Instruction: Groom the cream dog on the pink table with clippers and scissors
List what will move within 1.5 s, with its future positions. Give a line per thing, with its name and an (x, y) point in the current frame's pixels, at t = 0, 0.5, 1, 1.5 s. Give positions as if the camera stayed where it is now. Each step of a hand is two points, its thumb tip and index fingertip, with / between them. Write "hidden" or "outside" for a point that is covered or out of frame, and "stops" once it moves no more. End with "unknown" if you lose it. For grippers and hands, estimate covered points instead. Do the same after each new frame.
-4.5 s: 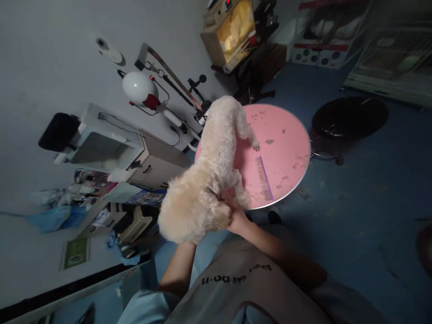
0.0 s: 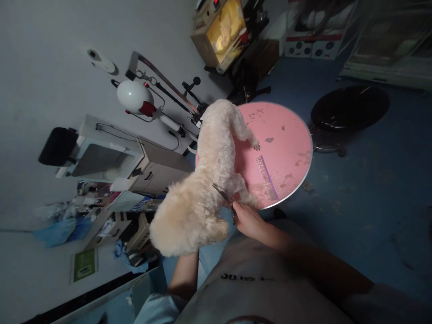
cream fluffy dog: hidden hidden (209, 176) (201, 181)
metal grooming scissors: (226, 198) (229, 194) (229, 235) (208, 214)
right hand: (236, 219)/(231, 211) (239, 211)/(233, 203) (211, 235)/(223, 239) (207, 228)/(206, 216)

